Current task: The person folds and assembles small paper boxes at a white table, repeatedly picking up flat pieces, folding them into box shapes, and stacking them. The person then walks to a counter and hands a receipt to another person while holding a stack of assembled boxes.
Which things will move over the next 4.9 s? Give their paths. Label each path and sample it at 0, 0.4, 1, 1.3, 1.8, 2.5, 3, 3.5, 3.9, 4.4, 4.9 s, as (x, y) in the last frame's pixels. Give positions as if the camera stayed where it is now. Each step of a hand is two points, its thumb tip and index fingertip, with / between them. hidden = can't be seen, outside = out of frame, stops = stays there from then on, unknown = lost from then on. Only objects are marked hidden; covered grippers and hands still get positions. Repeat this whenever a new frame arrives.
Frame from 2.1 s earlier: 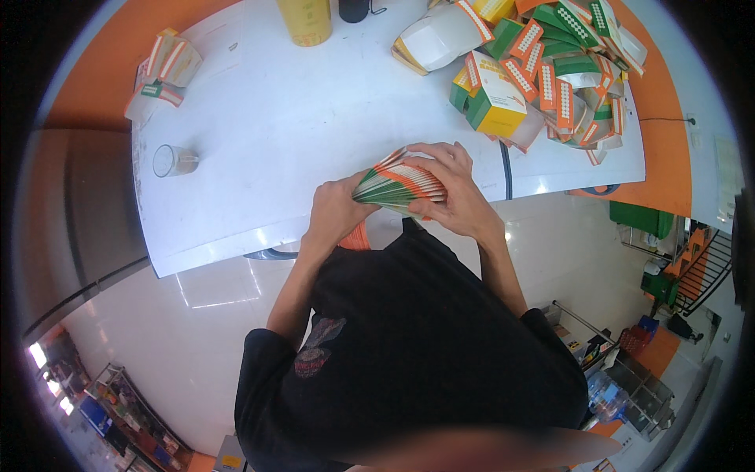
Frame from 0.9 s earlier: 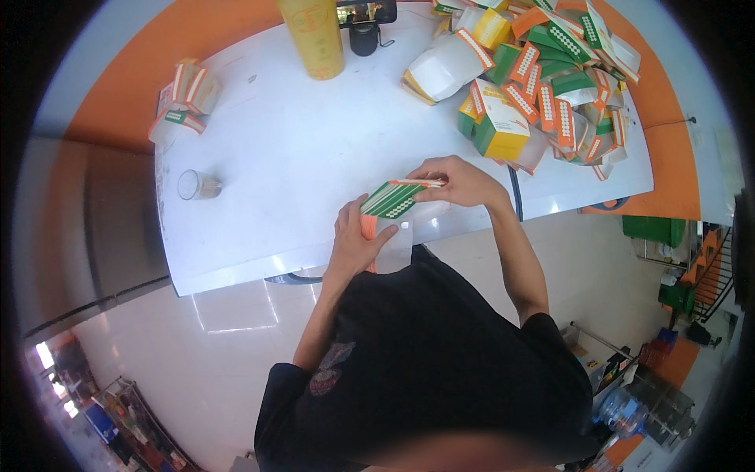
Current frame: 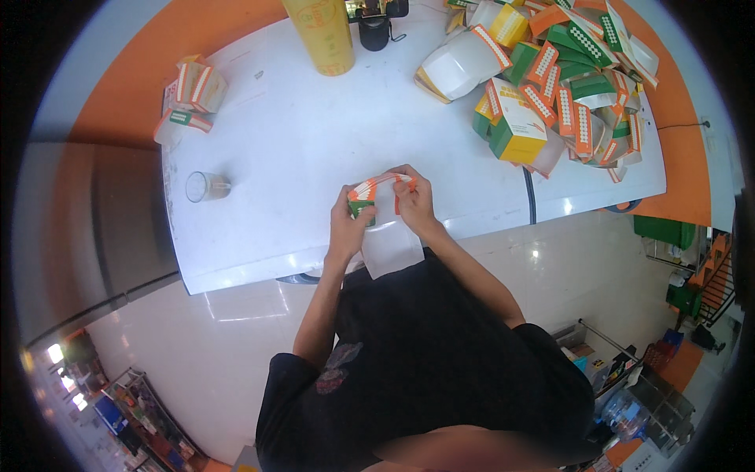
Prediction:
thick stack of nested paper boxes: (385, 222) (382, 219) (390, 213) (396, 212) (407, 215) (409, 222) (404, 220) (406, 218) (407, 218) (407, 222) (408, 227)
left hand: (373, 199)/(362, 193) (353, 175)/(360, 189) (375, 186)/(372, 170) (384, 184)/(383, 170) (396, 162)/(388, 178) (396, 222)/(389, 213) (397, 214)/(387, 196) (395, 214)/(386, 183) (396, 218)/(391, 188) (402, 200)/(392, 185) (401, 210)/(395, 190)
right hand: (385, 183)/(385, 173) (383, 173)/(389, 188) (389, 141)/(391, 161) (404, 145)/(402, 165) (420, 173)/(416, 172) (417, 227)/(421, 210) (406, 215)/(408, 195) (415, 207)/(407, 180) (413, 209)/(412, 182) (406, 204)/(416, 187) (407, 210)/(415, 192)

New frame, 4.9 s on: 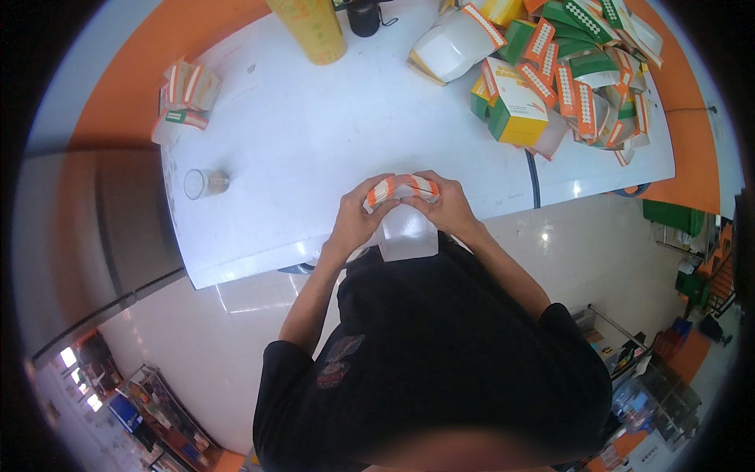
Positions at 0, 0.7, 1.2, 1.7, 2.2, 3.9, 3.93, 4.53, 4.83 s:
thick stack of nested paper boxes: (405, 214) (405, 194) (402, 198) (407, 198) (407, 199) (409, 190) (410, 190) (427, 197) (441, 207)
left hand: (397, 197)/(391, 176) (402, 200)/(383, 179) (407, 207)/(381, 181) (411, 230)/(379, 189) (398, 232)/(382, 204) (392, 174)/(382, 166) (392, 175)/(381, 166) (419, 184)/(408, 172) (430, 196)/(421, 182)
right hand: (404, 197)/(412, 178) (403, 194)/(405, 170) (401, 199)/(407, 175) (406, 215)/(418, 180) (412, 225)/(421, 197) (423, 172)/(412, 184) (423, 173)/(411, 185) (439, 164)/(436, 149) (453, 182)/(455, 159)

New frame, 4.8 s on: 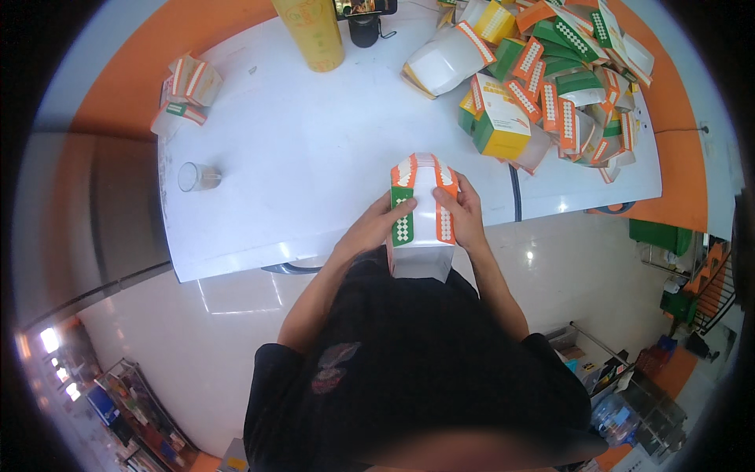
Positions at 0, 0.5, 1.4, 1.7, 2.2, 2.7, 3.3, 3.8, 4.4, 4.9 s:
thick stack of nested paper boxes: (422, 214) (414, 283) (310, 198) (252, 199) (243, 196) (205, 234) (180, 220) (192, 216) stops
open paper clamshell box: (204, 84) (204, 84) (204, 84) (204, 84) (204, 84) (204, 84) (225, 80) (331, 145) (360, 161) (360, 163)
open paper clamshell box: (186, 77) (186, 77) (186, 77) (186, 77) (186, 77) (186, 77) (199, 77) (211, 82) (251, 87) (264, 73)
left hand: (412, 203)/(405, 190) (370, 230)/(418, 232) (262, 225)/(274, 215) (238, 232)/(227, 217) (264, 227)/(222, 202) (237, 257)/(194, 243) (197, 235)/(169, 242) (172, 116)/(161, 100) (244, 84)/(220, 70) (365, 143)/(359, 124)
right hand: (435, 190)/(439, 169) (444, 297)/(428, 257) (356, 167)/(351, 161) (288, 199)/(300, 169) (287, 197)/(314, 163) (186, 110)/(190, 60) (252, 87)/(241, 85) (367, 205)/(367, 186) (399, 207)/(392, 192) (408, 191)/(403, 183)

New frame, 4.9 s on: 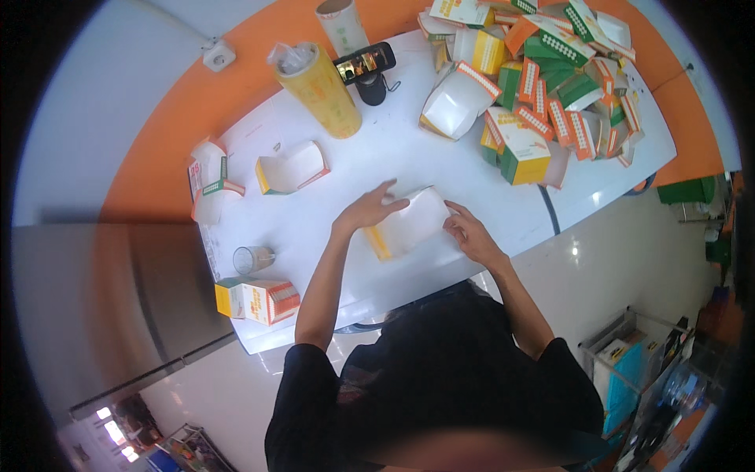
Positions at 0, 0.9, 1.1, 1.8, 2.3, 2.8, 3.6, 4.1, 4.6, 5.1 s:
open paper clamshell box: (408, 224) (441, 234) (454, 225) (436, 209) (435, 205) (441, 166) (441, 166) (441, 166) (437, 211) (431, 217)
open paper clamshell box: (293, 169) (293, 169) (293, 169) (293, 169) (355, 190) (370, 199) (475, 195) (487, 166) (457, 156) (439, 185)
left hand: (405, 201)/(393, 182) (394, 201)/(403, 208) (406, 196)/(415, 203) (307, 158)/(285, 152) (342, 208)/(322, 210) (343, 237)/(336, 215) (369, 206)/(386, 210) (351, 195)/(376, 211) (405, 180)/(397, 181) (408, 206)/(413, 200)
right hand: (453, 234)/(448, 228) (413, 189)/(407, 202) (432, 179)/(422, 197) (457, 201)/(456, 211) (452, 209)/(446, 215) (463, 181)/(465, 167) (406, 194)/(413, 203) (423, 210)/(432, 219) (455, 162)/(446, 169) (442, 206)/(437, 199)

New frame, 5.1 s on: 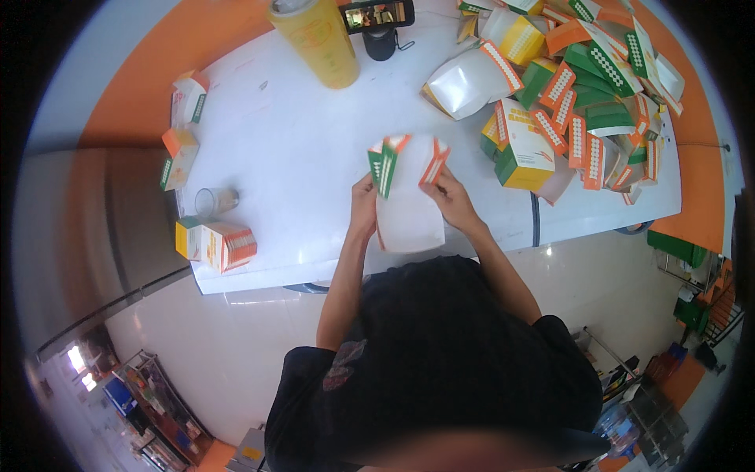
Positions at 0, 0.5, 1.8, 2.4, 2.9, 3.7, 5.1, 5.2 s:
open paper clamshell box: (406, 196) (405, 225) hidden (396, 154) (390, 180) (373, 204) (365, 206) (367, 201)
open paper clamshell box: (408, 195) (392, 227) hidden (406, 164) (395, 192) (375, 214) (348, 194) (351, 186)
open paper clamshell box: (178, 159) (178, 159) (395, 201) (391, 217) (387, 229) (390, 239) (372, 212) (374, 210)
left hand: (386, 177)/(394, 171) (405, 226)/(395, 200) (359, 217)/(369, 218) (376, 230)/(366, 210) (370, 232)/(368, 220) (397, 261)/(373, 227) (266, 124)/(281, 121) (237, 106)/(219, 112)
right hand: (422, 186)/(418, 176) (417, 212)/(412, 203) (409, 193)/(398, 192) (417, 192)/(408, 186) (421, 197)/(409, 191) (404, 221)/(403, 205) (381, 194)/(378, 196) (384, 192)/(380, 193)

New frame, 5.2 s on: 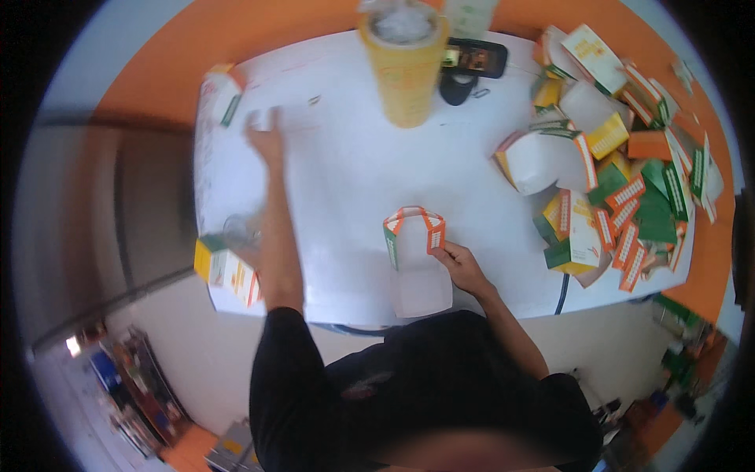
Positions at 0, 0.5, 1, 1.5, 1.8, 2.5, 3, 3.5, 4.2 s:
open paper clamshell box: (418, 261) (434, 259) (433, 299) (415, 227) (417, 234) (422, 250) (435, 264) (451, 262) (449, 292)
open paper clamshell box: (418, 261) (434, 259) (433, 299) (417, 231) (419, 238) (424, 254) (434, 268) (451, 266) (449, 292)
open paper clamshell box: (418, 263) (433, 262) (433, 301) (418, 235) (421, 242) (426, 258) (434, 274) (452, 269) (449, 294)
open paper clamshell box: (223, 94) (242, 104) (406, 288) (450, 344) (433, 308) (436, 315) (432, 323) (449, 308) (461, 324)
left hand: (278, 115)/(256, 117) (234, 134)/(232, 131) (347, 266)/(340, 255) (400, 302)/(422, 292) (403, 287)/(424, 270) (436, 297)/(423, 277) (444, 291)/(431, 267) (439, 311)/(429, 267) (429, 254)/(429, 270)
right hand: (434, 251)/(427, 248) (453, 252)/(444, 250) (434, 263)/(424, 259) (444, 268)/(431, 262) (447, 273)/(435, 261) (459, 269)/(456, 268) (466, 287)/(455, 273) (475, 262)/(458, 241) (453, 272)/(457, 253)

